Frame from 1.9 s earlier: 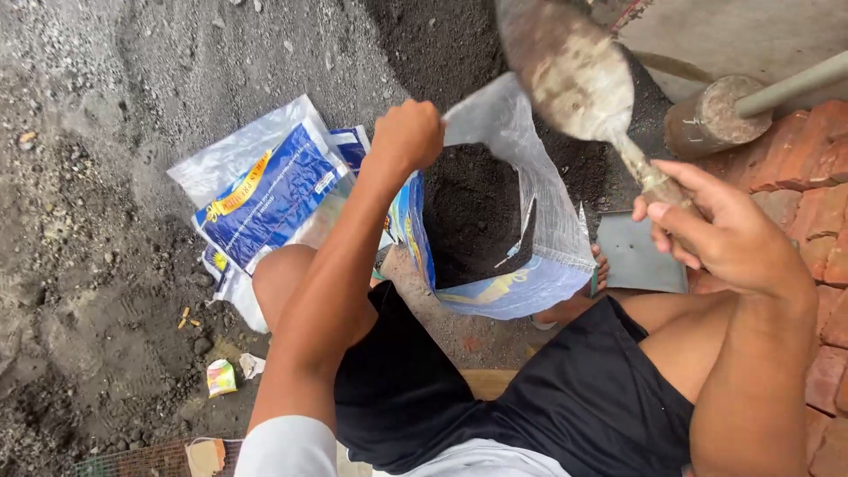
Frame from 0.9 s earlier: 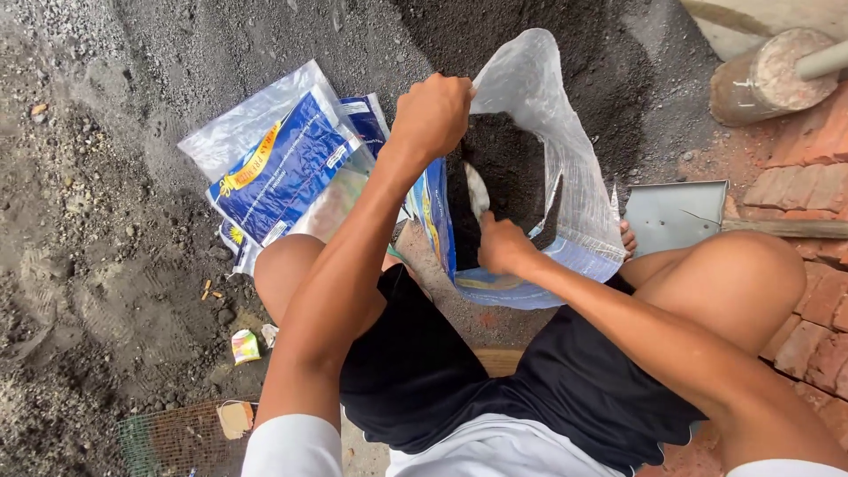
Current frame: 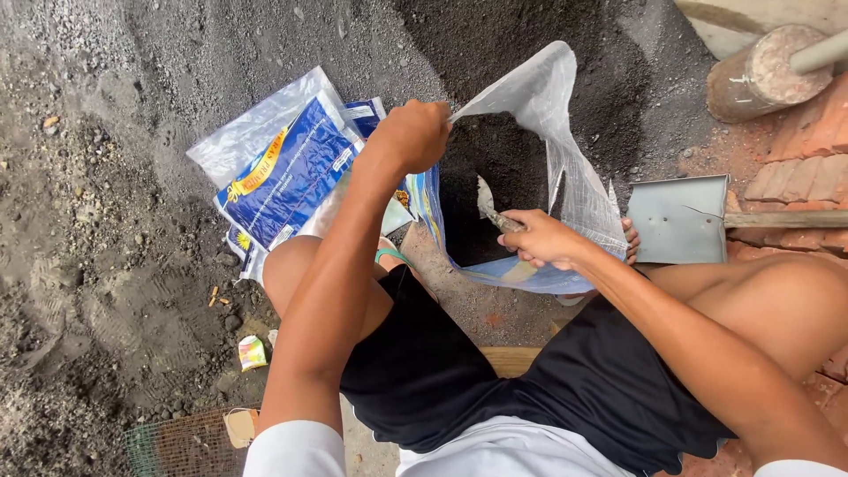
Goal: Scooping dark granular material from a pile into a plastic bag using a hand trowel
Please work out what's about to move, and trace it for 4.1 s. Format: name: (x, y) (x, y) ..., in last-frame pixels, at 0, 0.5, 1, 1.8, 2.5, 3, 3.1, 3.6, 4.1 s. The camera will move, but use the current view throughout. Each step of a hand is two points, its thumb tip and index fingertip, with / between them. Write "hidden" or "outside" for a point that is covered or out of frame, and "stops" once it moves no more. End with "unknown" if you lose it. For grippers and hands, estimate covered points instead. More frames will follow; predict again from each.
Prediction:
metal hand trowel with wooden handle: (486, 201) (561, 157) (591, 138) (606, 133) (622, 51) (562, 178) (550, 180) (485, 158) (479, 208)
left hand: (437, 131)/(447, 123) (540, 231)/(512, 233) (597, 248)/(601, 219) (450, 120)/(448, 124) (572, 213)/(554, 205) (493, 114)/(470, 84) (475, 116)/(475, 105) (449, 102)/(459, 114) (464, 106)/(466, 118)
right hand: (507, 243)/(501, 226) (618, 204)/(587, 171) (665, 185)/(627, 154) (607, 158)/(602, 147) (644, 130)/(643, 81) (619, 226)/(595, 193) (595, 224)/(582, 198) (509, 217)/(501, 180) (472, 254)/(481, 229)

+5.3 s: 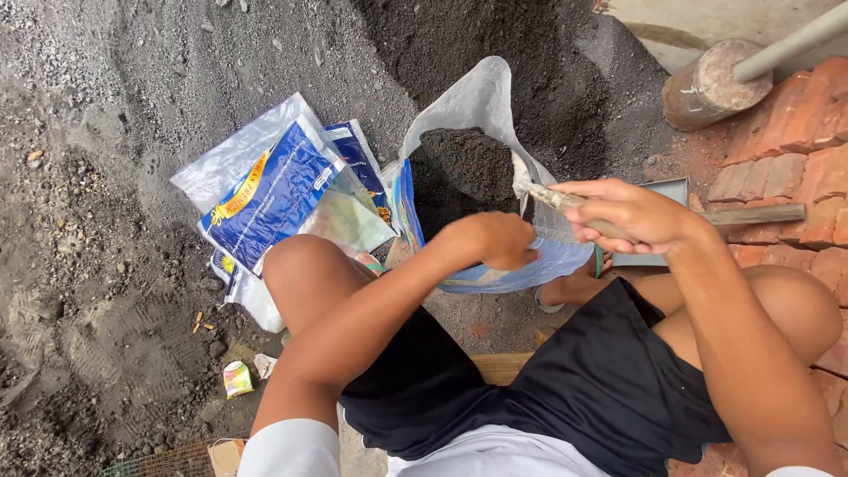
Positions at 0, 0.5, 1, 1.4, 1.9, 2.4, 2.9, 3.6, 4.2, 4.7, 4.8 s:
metal hand trowel with wooden handle: (517, 178) (552, 149) (590, 138) outside (569, 87) (520, 181) (482, 156) (467, 208) (501, 169) (482, 206) (480, 207)
left hand: (543, 257)/(520, 248) (547, 256)/(545, 217) (446, 138)/(435, 113) (485, 118)/(483, 81) (558, 231)/(574, 205) (472, 129)/(457, 76) (441, 115)/(449, 118) (471, 138)/(455, 105) (412, 138)/(420, 142) (416, 141)/(426, 156) (417, 140)/(427, 159)
right hand: (572, 214)/(539, 199) (626, 212)/(590, 180) (591, 169)/(583, 161) (602, 56)/(599, 20) (607, 166)/(603, 112) (565, 229)/(549, 192) (478, 198)/(492, 170) (488, 250)/(484, 221) (519, 219)/(515, 196) (478, 237)/(480, 234) (471, 233)/(474, 231)

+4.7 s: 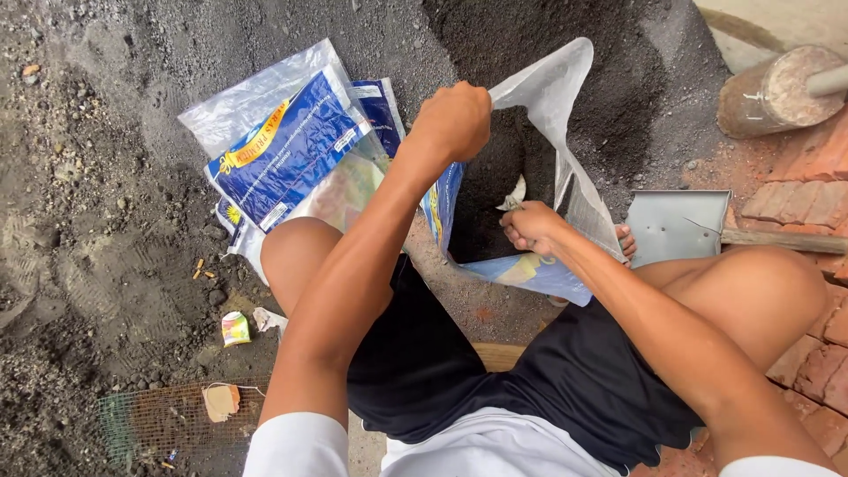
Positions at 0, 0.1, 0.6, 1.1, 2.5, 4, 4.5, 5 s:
metal hand trowel with wooden handle: (514, 193) (511, 193) (522, 192) (563, 180) (668, 72) (635, 175) (693, 168) (533, 207)
open blue and white plastic sack of dark sand: (519, 179) (518, 178) (513, 188) (525, 191) (539, 192) (525, 194) (527, 187) (519, 185)
left hand: (460, 117)/(468, 135) (462, 117)/(469, 139) (494, 85)/(474, 101) (553, 231)/(536, 240) (564, 144)/(549, 141) (524, 110)/(492, 88) (525, 155)/(499, 75) (480, 89)/(489, 93)
right hand: (504, 225)/(508, 223) (496, 219)/(500, 218) (521, 226)/(525, 220) (608, 235)/(583, 228) (654, 117)/(649, 103) (709, 246)/(681, 199) (761, 243)/(742, 188) (560, 254)/(563, 233)

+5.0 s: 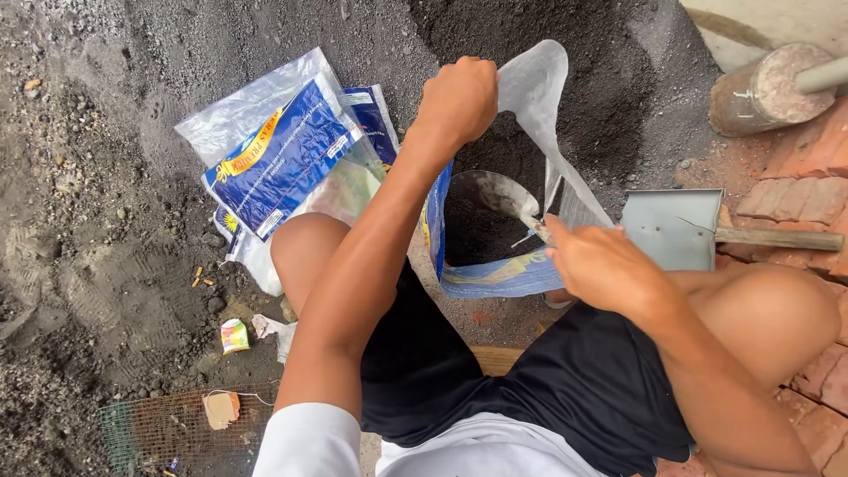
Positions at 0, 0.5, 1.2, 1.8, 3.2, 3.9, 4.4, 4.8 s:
metal hand trowel with wooden handle: (523, 207) (505, 199) (478, 224) (498, 214) (633, 123) (638, 69) (587, 192) (529, 191)
open blue and white plastic sack of dark sand: (510, 186) (512, 186) (514, 184) (500, 184) (530, 190) (516, 186) (522, 192) (520, 185)
left hand: (468, 91)/(478, 95) (525, 80)/(520, 66) (560, 87)/(578, 54) (486, 93)/(486, 58) (544, 96)/(549, 45) (483, 88)/(468, 96) (502, 38)/(493, 39) (576, 140)/(585, 138)
right hand: (551, 253)/(554, 231) (521, 261)/(517, 213) (471, 248)/(474, 251) (510, 250)/(507, 224) (643, 173)/(637, 172) (641, 117)/(649, 124) (658, 250)/(626, 210) (530, 222)/(536, 189)

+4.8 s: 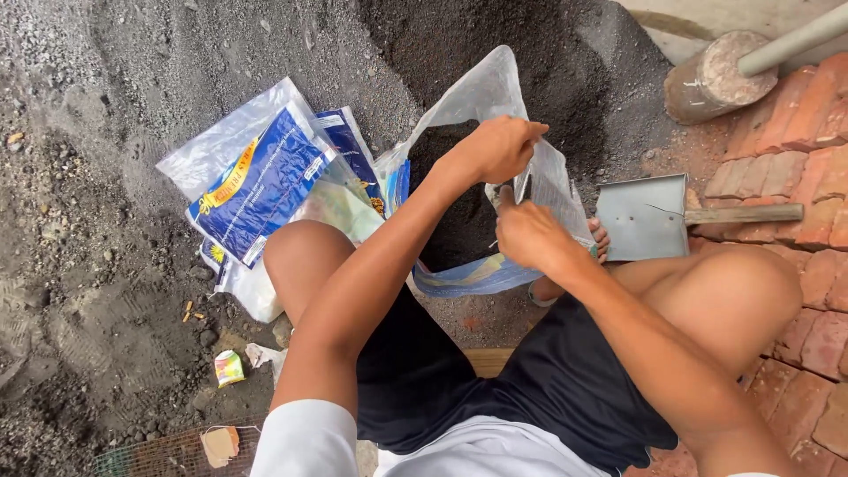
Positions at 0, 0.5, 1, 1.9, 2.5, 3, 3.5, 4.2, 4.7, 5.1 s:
metal hand trowel with wooden handle: (496, 193) (491, 155) (482, 187) (478, 194) (474, 199) (474, 181) (465, 222) (478, 243) (472, 207) (522, 176)
left hand: (530, 141)/(540, 138) (492, 106)/(499, 44) (446, 99)/(447, 72) (548, 116)/(541, 126) (555, 126)/(547, 125) (446, 121)/(432, 86) (401, 120)/(400, 138) (530, 199)/(551, 185) (475, 100)/(468, 61) (423, 102)/(443, 59)
right hand: (500, 222)/(503, 191) (491, 194)/(502, 169) (500, 228)/(495, 200) (510, 217)/(507, 175) (497, 236)/(487, 206) (477, 227)/(484, 193) (462, 263)/(474, 233) (471, 263)/(474, 241) (494, 248)/(492, 213) (584, 222)/(555, 186)

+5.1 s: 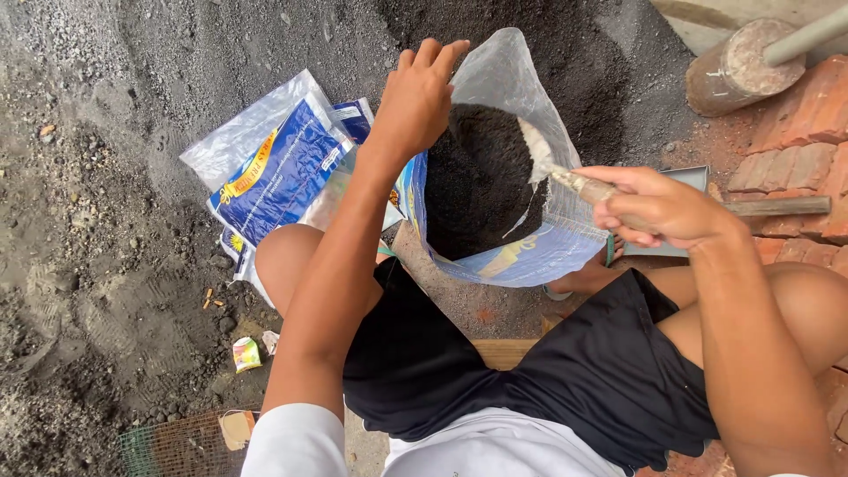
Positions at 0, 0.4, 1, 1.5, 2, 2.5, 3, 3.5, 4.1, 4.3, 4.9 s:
metal hand trowel with wooden handle: (539, 162) (616, 94) (576, 126) (582, 63) (583, 153) (485, 140) (471, 158) (490, 163) (512, 168) (507, 191) (481, 209)
left hand: (441, 88)/(462, 44) (516, 174)/(531, 164) (514, 118)/(519, 114) (453, 99)/(440, 73) (457, 75)/(436, 81) (438, 79)/(428, 101) (424, 65)/(411, 91) (557, 139)/(577, 103) (540, 92)/(552, 54) (468, 103)/(442, 39) (464, 87)/(462, 51)
right hand: (602, 208)/(573, 172) (687, 169)/(653, 119) (574, 150)/(569, 145) (592, 111)/(592, 98) (659, 212)/(627, 169) (499, 178)/(501, 163) (508, 195)/(489, 172) (528, 188)/(542, 188) (529, 215)/(524, 192) (511, 238)/(517, 213) (475, 237)/(481, 236)

